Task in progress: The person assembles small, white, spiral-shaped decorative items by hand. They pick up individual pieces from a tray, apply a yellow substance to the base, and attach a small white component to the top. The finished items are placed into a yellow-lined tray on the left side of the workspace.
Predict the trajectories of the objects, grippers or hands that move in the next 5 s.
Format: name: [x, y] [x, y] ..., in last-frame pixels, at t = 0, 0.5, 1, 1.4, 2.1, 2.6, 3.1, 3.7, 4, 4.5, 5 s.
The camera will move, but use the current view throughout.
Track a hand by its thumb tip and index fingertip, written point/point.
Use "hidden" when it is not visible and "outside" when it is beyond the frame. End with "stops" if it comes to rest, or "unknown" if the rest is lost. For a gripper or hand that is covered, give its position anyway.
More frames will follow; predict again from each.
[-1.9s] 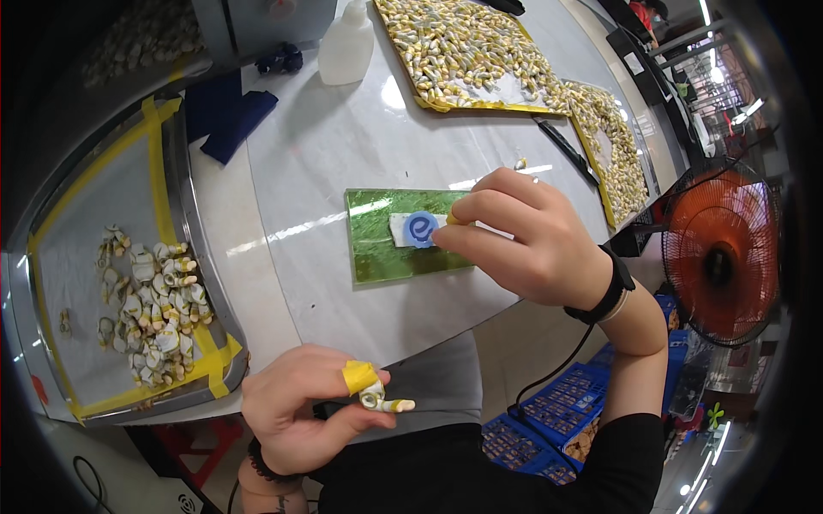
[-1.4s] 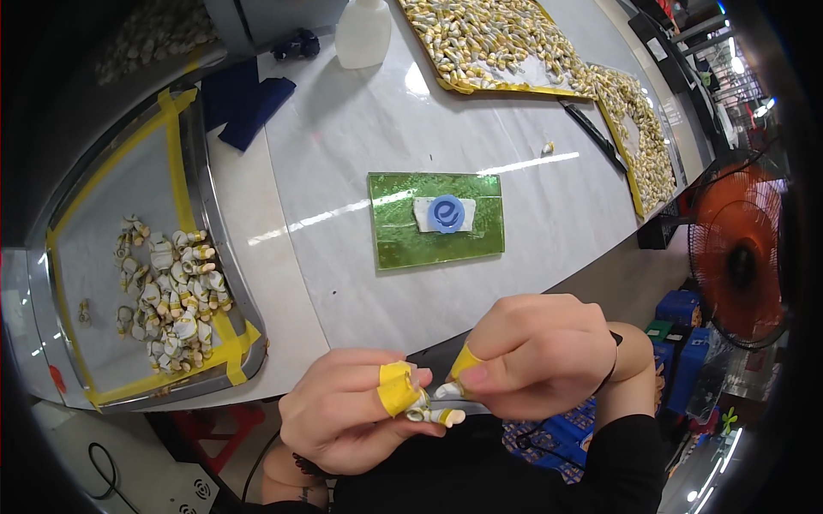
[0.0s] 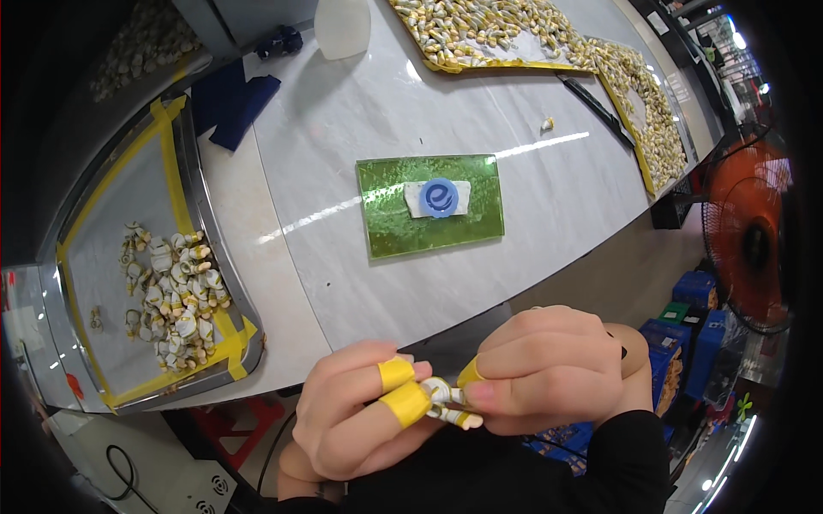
small white and yellow figurine arm: [455, 396] [437, 410] [447, 403] [451, 404] [457, 408] [446, 399] [455, 404] hidden hidden hidden hidden
left hand: [455, 392]/[414, 385] [442, 426]/[433, 396] [444, 419]/[440, 396] [441, 429]/[441, 391] [444, 423]/[443, 391] [438, 419]/[434, 383] [444, 418]/[437, 384] [121, 318]/[105, 281] [123, 89]/[119, 69] [52, 173]/[71, 141] [390, 453]/[416, 407]
right hand: [466, 393]/[471, 384] [461, 427]/[461, 408] [460, 421]/[465, 401] [476, 439]/[473, 402] [463, 428]/[469, 402] [461, 432]/[460, 401] [462, 426]/[462, 403] [507, 413]/[513, 387] [516, 407]/[529, 388] [612, 177]/[619, 159] [551, 149]/[552, 139]

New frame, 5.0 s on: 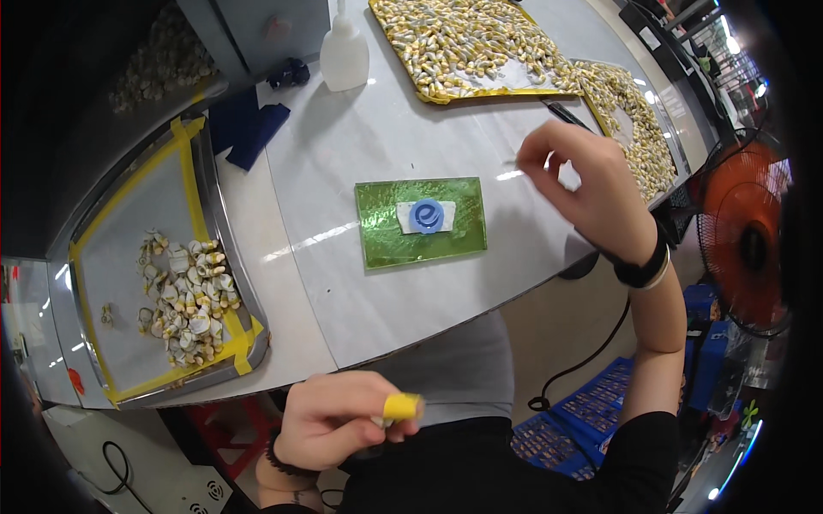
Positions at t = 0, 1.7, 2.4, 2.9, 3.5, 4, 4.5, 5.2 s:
small white and yellow figurine arm: hidden hidden [415, 402] [389, 376] [412, 383] [416, 380] [459, 415] [466, 408]
white and yellow figurine body: [383, 419] [417, 391] [402, 387] [381, 360] [387, 367] [376, 365] [415, 396] [426, 393]
small white and yellow figurine arm: hidden hidden hidden hidden [463, 247] [450, 303] [431, 372] [435, 375]
left hand: [381, 442]/[407, 400] [407, 402]/[442, 373] [425, 402]/[408, 360] [401, 383]/[388, 337] [406, 389]/[395, 344] [390, 393]/[385, 338] [433, 407]/[406, 369] [448, 402]/[415, 378]
right hand: [533, 170]/[533, 160] [446, 379]/[429, 373] [523, 326]/[525, 308] [618, 126]/[619, 118] [499, 236]/[479, 231] [467, 229]/[454, 220] [457, 363]/[441, 357] [450, 372]/[448, 364]

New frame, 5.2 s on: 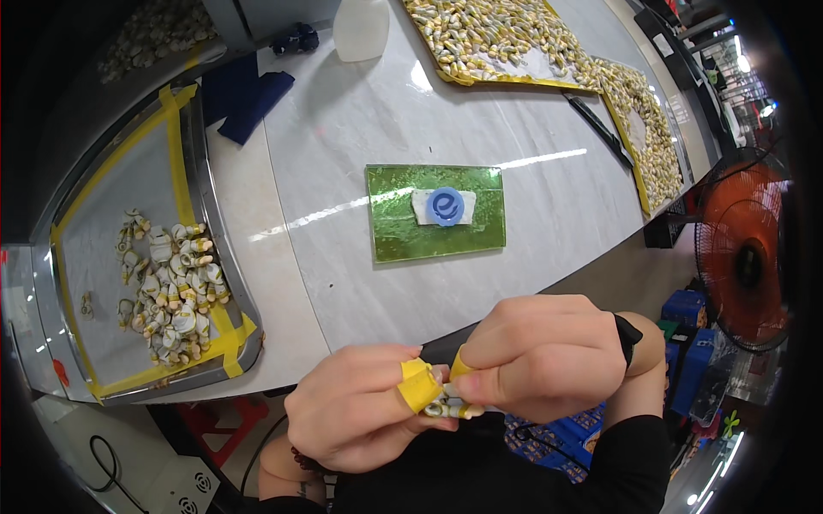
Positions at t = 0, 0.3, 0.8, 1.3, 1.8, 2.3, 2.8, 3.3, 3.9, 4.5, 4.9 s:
small white and yellow figurine arm: [468, 411] [459, 415] [464, 417] [446, 426] [463, 439] [457, 437] hidden hidden hidden hidden hidden
white and yellow figurine body: [438, 406] [432, 399] [436, 399] [433, 403] [444, 416] [448, 412] [370, 429] hidden hidden hidden hidden
small white and yellow figurine arm: [451, 389] [449, 392] [453, 396] [426, 421] [449, 431] [443, 428] hidden hidden hidden hidden hidden
pile of assembled figurines: [170, 285] [170, 285] [170, 285] [170, 285] [170, 285] [170, 285] [170, 285] [156, 279] [138, 283] stops
left hand: [457, 411]/[427, 390] [453, 397]/[420, 379] [440, 393]/[425, 390] [437, 412]/[430, 367] [447, 422]/[439, 396] [448, 428]/[444, 385] [349, 429]/[333, 398] [126, 319]/[103, 261] [69, 166]/[62, 123] [97, 84]/[100, 70] [342, 506]/[376, 491]
right hand: [466, 384]/[469, 378] [461, 383]/[469, 388] [465, 391]/[473, 385] [466, 399]/[464, 386] [467, 417]/[463, 404] [484, 417]/[480, 399] [480, 412]/[468, 409] [508, 395]/[515, 385] [515, 376]/[521, 367] [633, 263]/[642, 252] [558, 62]/[554, 53]

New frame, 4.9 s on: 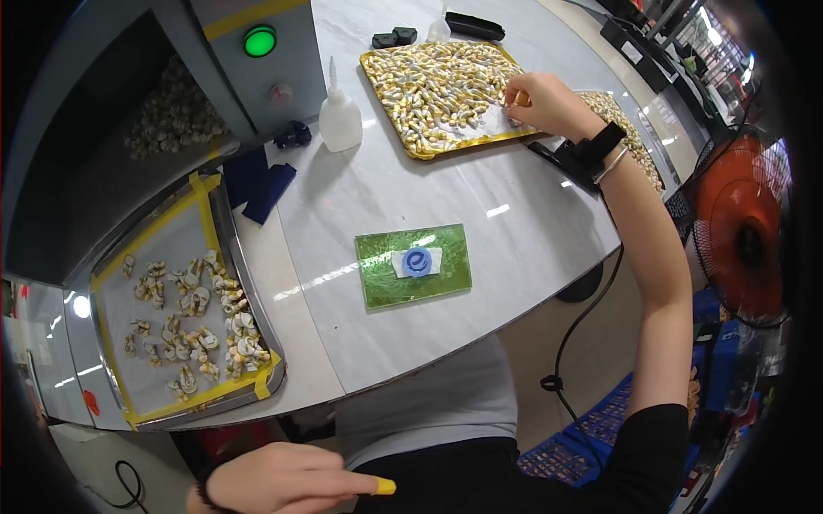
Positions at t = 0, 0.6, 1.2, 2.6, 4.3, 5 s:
white and yellow figurine body: hidden [385, 437] [397, 406] [380, 388] [405, 409] [404, 415]
left hand: [346, 501]/[374, 487] [393, 463]/[398, 423] [411, 419]/[392, 390] [367, 396]/[385, 367] [388, 398]/[420, 392] [417, 432]/[403, 396]
right hand: [519, 109]/[515, 101] [524, 107]/[528, 105] [474, 227]/[472, 219] [459, 279]/[441, 267] [420, 391]/[399, 387] [431, 418]/[423, 416]

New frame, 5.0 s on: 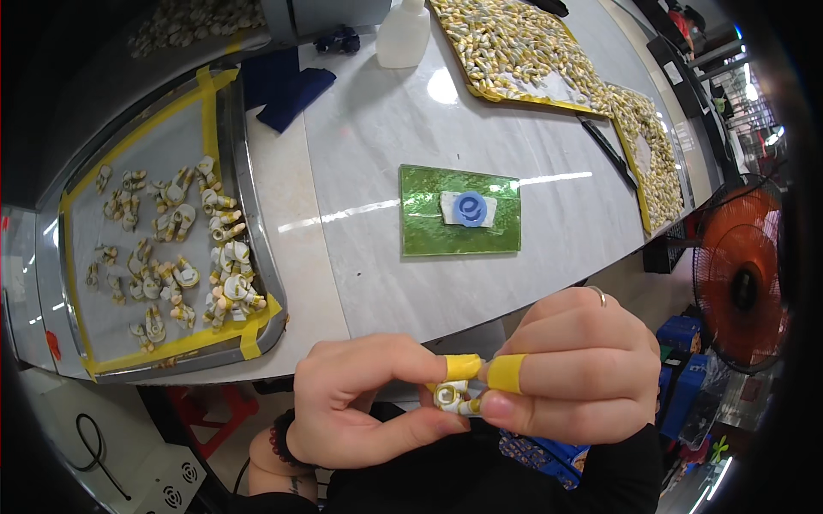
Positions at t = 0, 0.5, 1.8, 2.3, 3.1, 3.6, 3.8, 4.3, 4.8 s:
white and yellow figurine body: [449, 396] [400, 353] [408, 365] [408, 369] [402, 367] [427, 412] [436, 412] [447, 416] [443, 380]
small white and yellow figurine arm: [472, 406] [419, 360] [429, 375] [434, 378] [429, 380] [458, 421] [469, 423] [476, 425] [439, 408]
small white and yellow figurine arm: hidden hidden hidden [502, 228] [485, 311] [464, 384] [466, 393] [462, 407] [458, 391]
left hand: [461, 416]/[451, 371] [420, 368]/[400, 329] [427, 384]/[415, 345] [427, 390]/[413, 347] [426, 393]/[408, 339] [447, 418]/[420, 382] [455, 424]/[431, 386] [456, 421]/[439, 398] [458, 397]/[428, 355]
right hand: [494, 402]/[497, 402] [694, 135]/[702, 113] [657, 144]/[651, 139] [529, 231]/[521, 219] [508, 218]/[500, 212] [486, 373]/[480, 363] [487, 377]/[484, 373] [463, 390]/[478, 394] [474, 385]/[475, 374]

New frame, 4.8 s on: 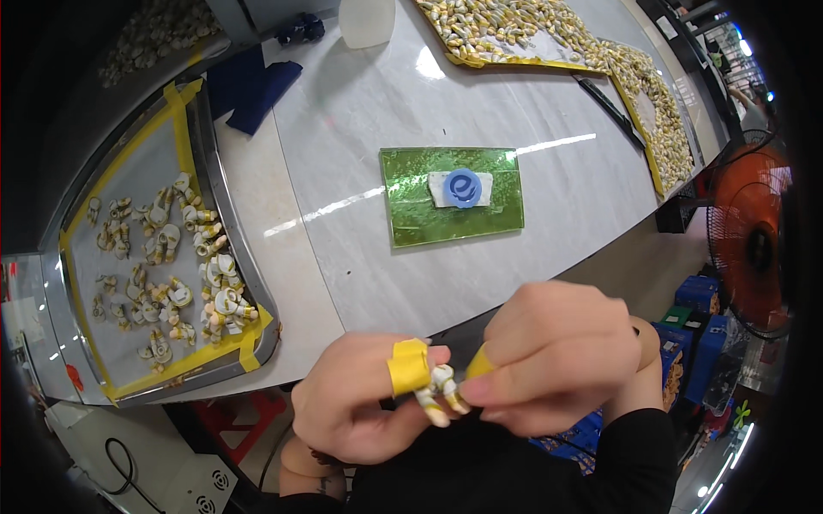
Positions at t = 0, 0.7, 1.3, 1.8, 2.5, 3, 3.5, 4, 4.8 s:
white and yellow figurine body: [438, 385] [457, 407] [455, 403] [465, 417] [464, 424] hidden hidden hidden hidden
small white and yellow figurine arm: [437, 414] [471, 423] [468, 420] [485, 437] [481, 444] hidden hidden hidden hidden
small white and yellow figurine arm: [454, 398] [449, 412] [457, 407] [477, 424] [474, 431] hidden hidden hidden hidden
white and yellow figurine body: hidden hidden hidden hidden hidden hidden hidden [407, 488] [396, 410]
left hand: [459, 399]/[421, 359] [458, 415]/[447, 397] [467, 417]/[449, 387] [474, 430]/[455, 402] [463, 441]/[450, 412] [124, 251]/[121, 183] [134, 70]/[135, 50] [412, 508]/[430, 479] [384, 440]/[407, 383]
right hand: [472, 388]/[469, 381] [467, 414]/[472, 395] [473, 412]/[484, 391] [479, 425]/[482, 404] [483, 439]/[482, 420] [556, 375]/[563, 345] [606, 332]/[617, 315] [545, 55]/[541, 52] [510, 196]/[499, 183]

